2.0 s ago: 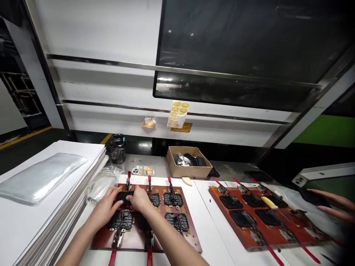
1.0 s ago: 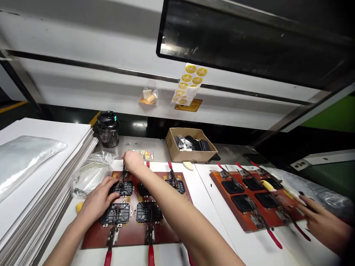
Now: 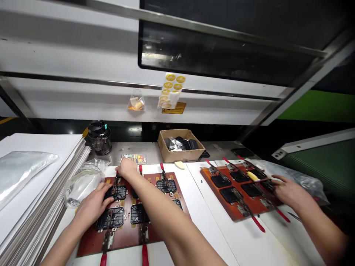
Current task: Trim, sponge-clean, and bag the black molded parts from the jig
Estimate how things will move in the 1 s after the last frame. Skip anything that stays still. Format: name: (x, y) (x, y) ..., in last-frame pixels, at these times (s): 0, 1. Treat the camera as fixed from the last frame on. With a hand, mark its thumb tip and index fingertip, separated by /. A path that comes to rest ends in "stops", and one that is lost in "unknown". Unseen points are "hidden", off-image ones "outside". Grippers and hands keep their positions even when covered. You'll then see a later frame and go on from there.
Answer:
black molded part: (116, 193) (124, 196)
left hand: (111, 195)/(112, 187) (167, 216)/(168, 204)

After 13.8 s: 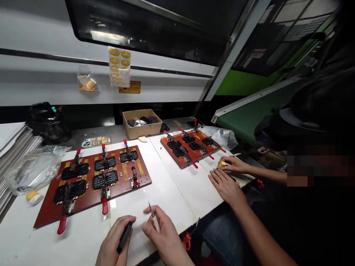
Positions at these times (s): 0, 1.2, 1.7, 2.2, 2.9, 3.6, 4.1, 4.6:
black molded part: (125, 236) hidden hidden hidden (129, 239) (123, 241) (125, 244) (129, 248)
metal craft knife: (155, 219) (149, 225) (151, 228) (156, 209) (165, 216) stops
yellow and white sponge: (34, 197) (34, 197) (34, 197) (34, 197) (34, 197) (90, 219) (132, 236) (130, 231)
right hand: (143, 220)/(144, 215) (213, 179)/(196, 190) (220, 164)/(212, 174) (159, 211)/(152, 205) (134, 231)/(134, 213) unknown

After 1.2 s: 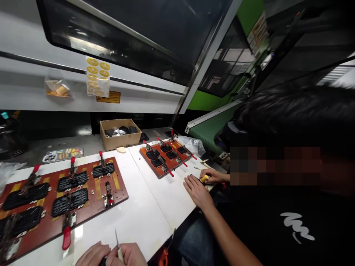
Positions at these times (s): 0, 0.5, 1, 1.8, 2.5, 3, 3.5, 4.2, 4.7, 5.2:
metal craft knife: (119, 249) (123, 252) (131, 227) (140, 232) stops
yellow and white sponge: outside outside outside outside (41, 259) outside (96, 261) outside outside (98, 228)
right hand: (181, 187)/(169, 199) (189, 171)/(183, 181) (133, 228)/(126, 222) (103, 261)/(105, 237) unknown

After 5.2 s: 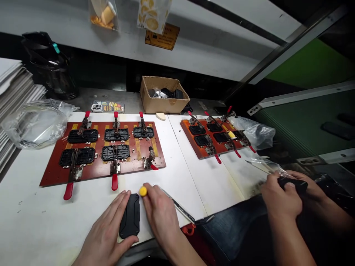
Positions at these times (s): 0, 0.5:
yellow and white sponge: (143, 191) (142, 219)
right hand: (146, 198)/(142, 197) (140, 222)/(140, 222)

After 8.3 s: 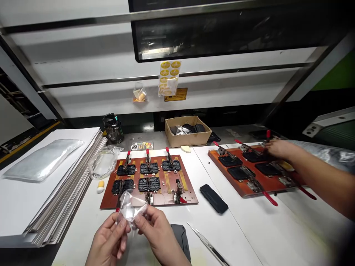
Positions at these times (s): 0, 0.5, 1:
small clear plastic bag: (132, 210) (149, 230) (148, 222)
left hand: (127, 217)/(124, 220) (147, 214)/(143, 207) (139, 214)/(136, 214)
right hand: (134, 217)/(132, 217) (157, 231)/(157, 233) (158, 227)/(158, 231)

